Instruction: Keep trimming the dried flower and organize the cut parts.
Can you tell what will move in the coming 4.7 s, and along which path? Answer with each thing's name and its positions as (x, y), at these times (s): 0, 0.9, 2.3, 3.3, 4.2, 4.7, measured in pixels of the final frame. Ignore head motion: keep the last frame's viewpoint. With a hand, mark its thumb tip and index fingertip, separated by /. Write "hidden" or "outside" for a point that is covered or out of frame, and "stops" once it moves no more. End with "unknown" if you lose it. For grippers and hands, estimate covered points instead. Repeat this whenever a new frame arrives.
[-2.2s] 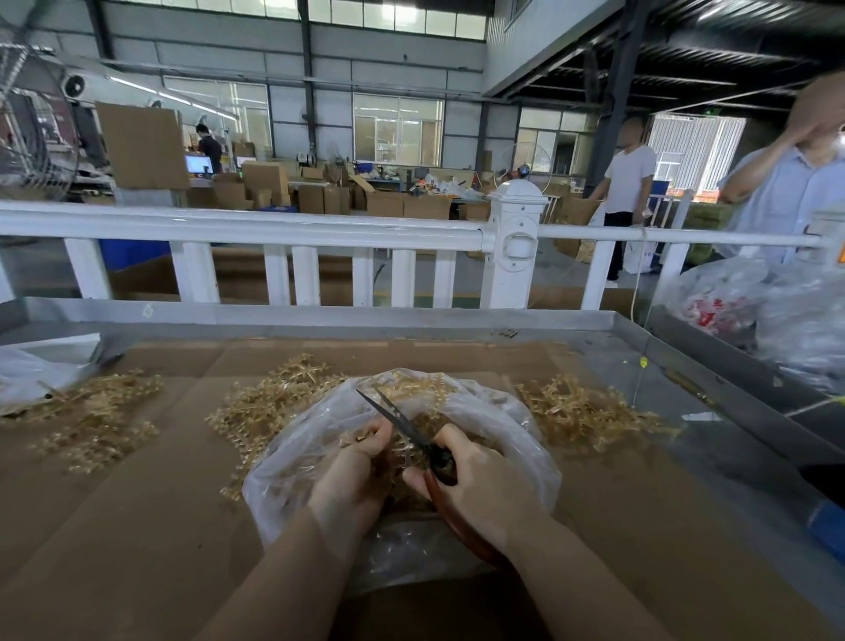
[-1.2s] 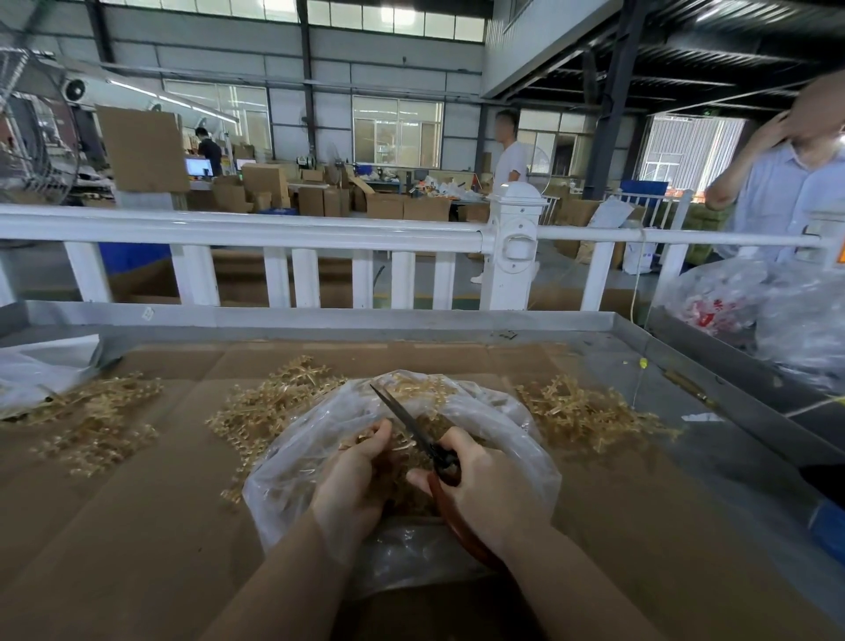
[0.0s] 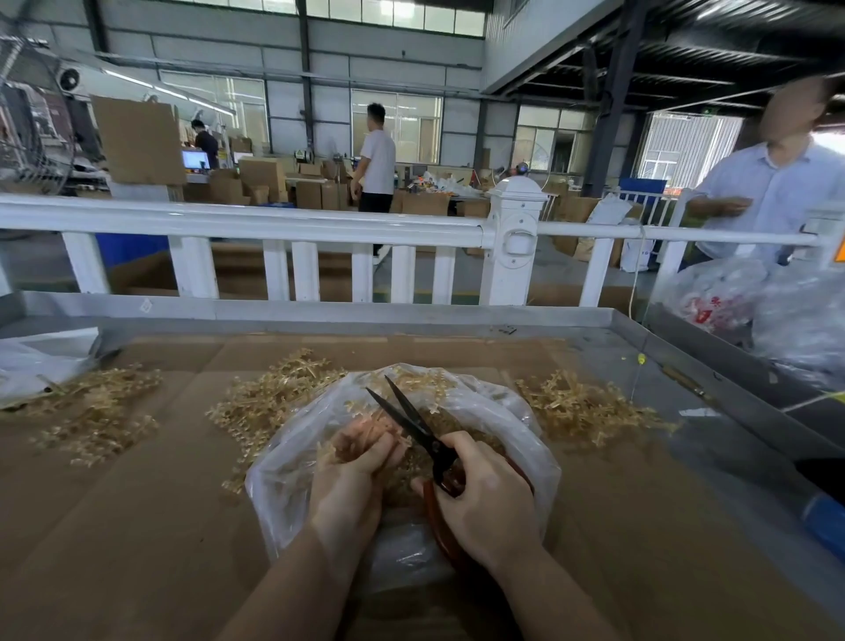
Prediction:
golden dried flower sprig: (368, 427) (365, 430) (348, 436) (355, 435) stops
left hand: (391, 441)/(377, 424) (396, 439)/(382, 416) (392, 437)/(391, 423) (386, 426)/(388, 418) (394, 434)/(403, 427) (397, 437)/(404, 430)
right hand: (412, 479)/(428, 447) (414, 482)/(433, 448) (408, 482)/(432, 463) stops

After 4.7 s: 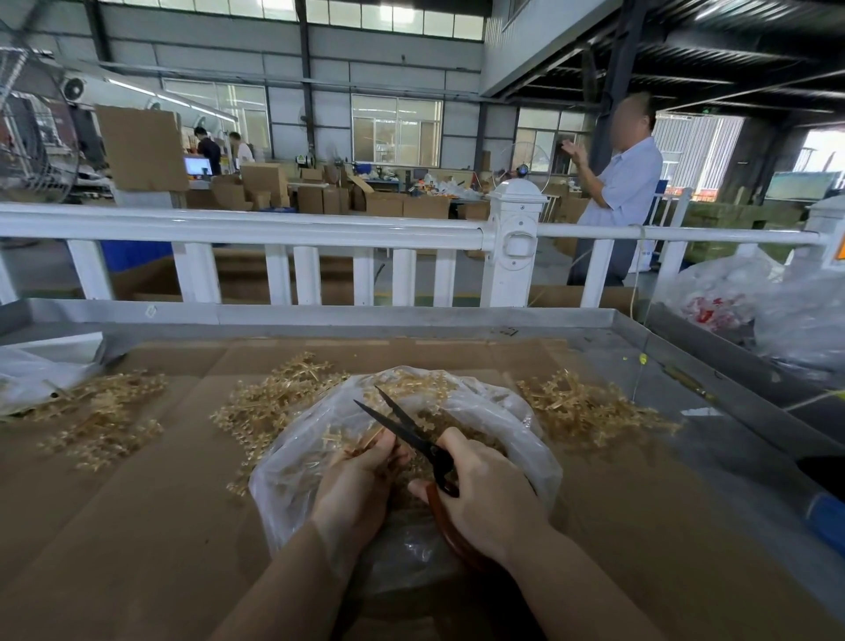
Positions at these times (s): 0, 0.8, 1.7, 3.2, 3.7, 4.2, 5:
golden dried flower sprig: (354, 443) (356, 440) (351, 441) (352, 441) (356, 441) (360, 439) (386, 441)
right hand: (405, 482)/(432, 460) (406, 481)/(435, 459) (405, 485)/(430, 456) (402, 480)/(427, 455) (400, 474)/(425, 451) (406, 467)/(430, 443) (425, 471)/(435, 446)

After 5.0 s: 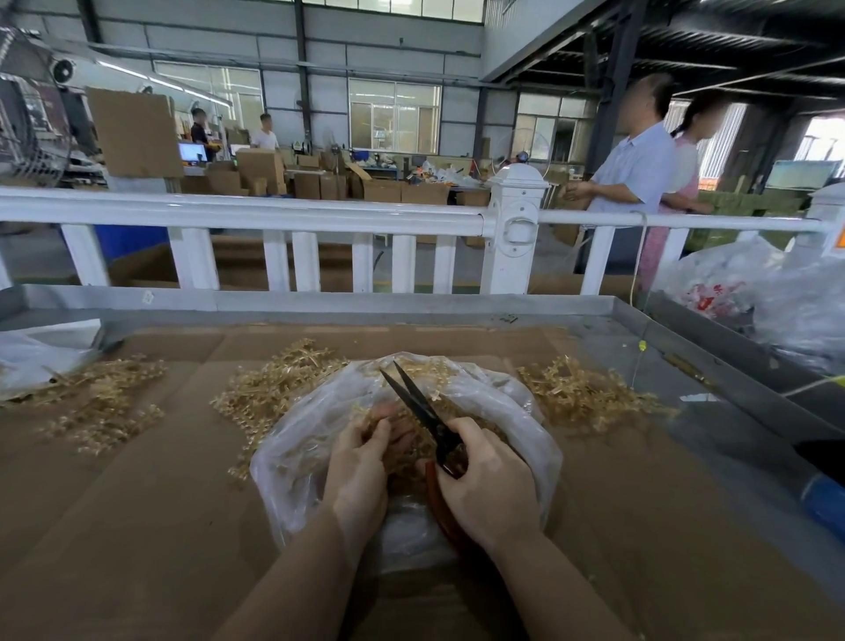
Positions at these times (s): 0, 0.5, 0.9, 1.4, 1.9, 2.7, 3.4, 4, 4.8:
left hand: (386, 422)/(397, 413) (397, 425)/(396, 429) (407, 437)/(399, 392) (408, 434)/(403, 407) (399, 428)/(386, 395) (399, 426)/(395, 416) (388, 426)/(365, 422) stops
right hand: (427, 455)/(437, 430) (431, 454)/(439, 426) (430, 456)/(441, 421) (429, 455)/(441, 423) (421, 459)/(440, 426) (413, 464)/(433, 434) (412, 477)/(433, 442) (410, 476)/(431, 443) (405, 469)/(433, 446)

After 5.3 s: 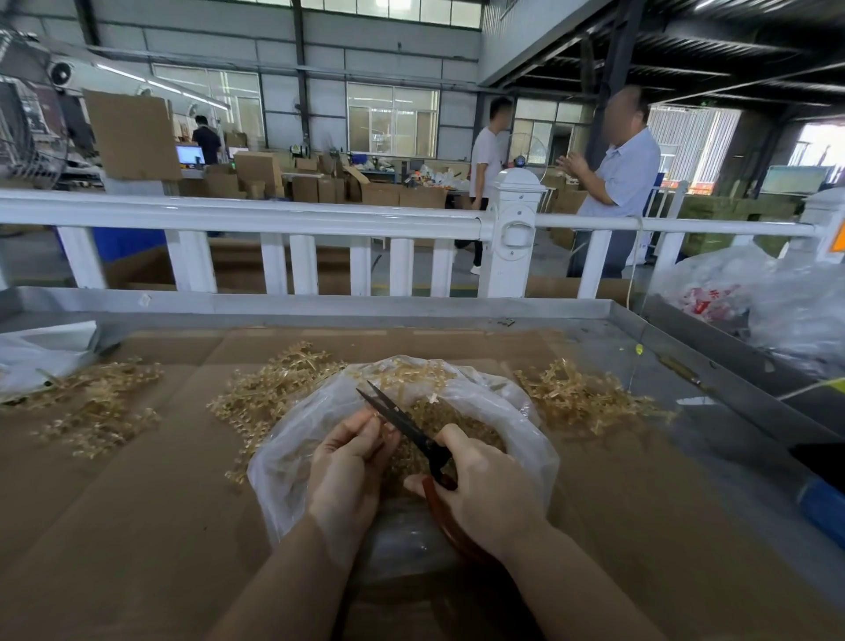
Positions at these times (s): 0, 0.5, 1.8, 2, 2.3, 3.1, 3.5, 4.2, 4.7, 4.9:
left hand: (381, 425)/(379, 414) (387, 427)/(393, 416) (375, 418)/(383, 399) (377, 413)/(385, 404) (383, 421)/(387, 411) (379, 424)/(389, 419) (382, 421)/(393, 417) (374, 430)/(383, 414) (378, 427)/(394, 417) (389, 423)/(400, 415)
right hand: (402, 475)/(428, 451) (395, 476)/(427, 453) (402, 475)/(432, 454) (400, 479)/(427, 455) (400, 478)/(428, 455) (393, 469)/(422, 436) (391, 463)/(417, 429) (403, 472)/(424, 432) (399, 464)/(421, 423) (410, 457)/(429, 417)

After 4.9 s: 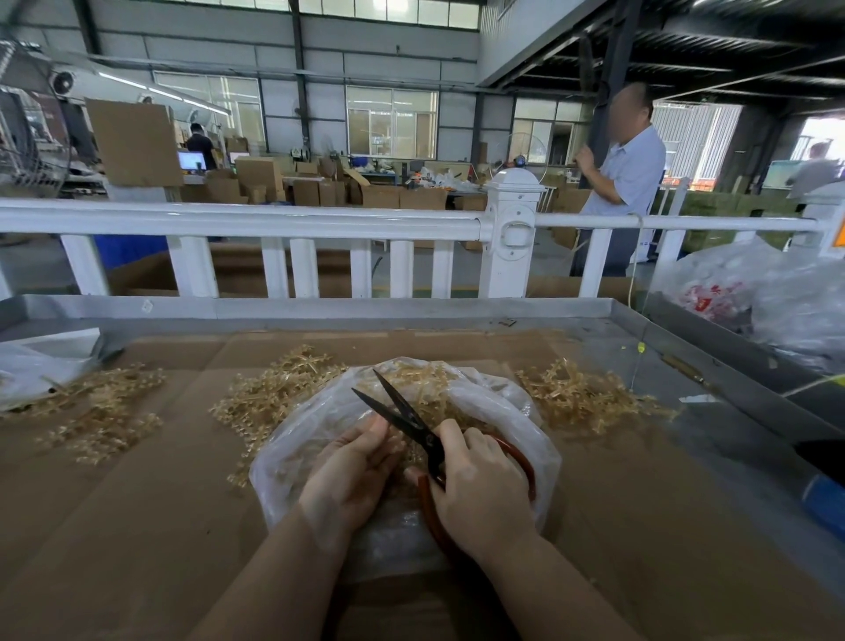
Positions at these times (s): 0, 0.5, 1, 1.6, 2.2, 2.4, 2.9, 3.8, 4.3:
golden dried flower sprig: (388, 426) (382, 431) (383, 430) (383, 427) (401, 428) (397, 428) (383, 424) (373, 439) (382, 442)
left hand: (389, 425)/(400, 417) (379, 431)/(400, 422) (385, 430)/(401, 419) (382, 428)/(398, 417) (394, 425)/(407, 424) (396, 429)/(395, 433) (374, 417)/(380, 418) (366, 426)/(375, 421) (382, 430)/(386, 431)
right hand: (410, 459)/(428, 418) (409, 463)/(428, 416) (410, 461)/(426, 414) (410, 463)/(422, 423) (411, 447)/(429, 419) (407, 455)/(427, 419) (403, 464)/(428, 436) (396, 479)/(418, 444) (396, 475)/(421, 447)

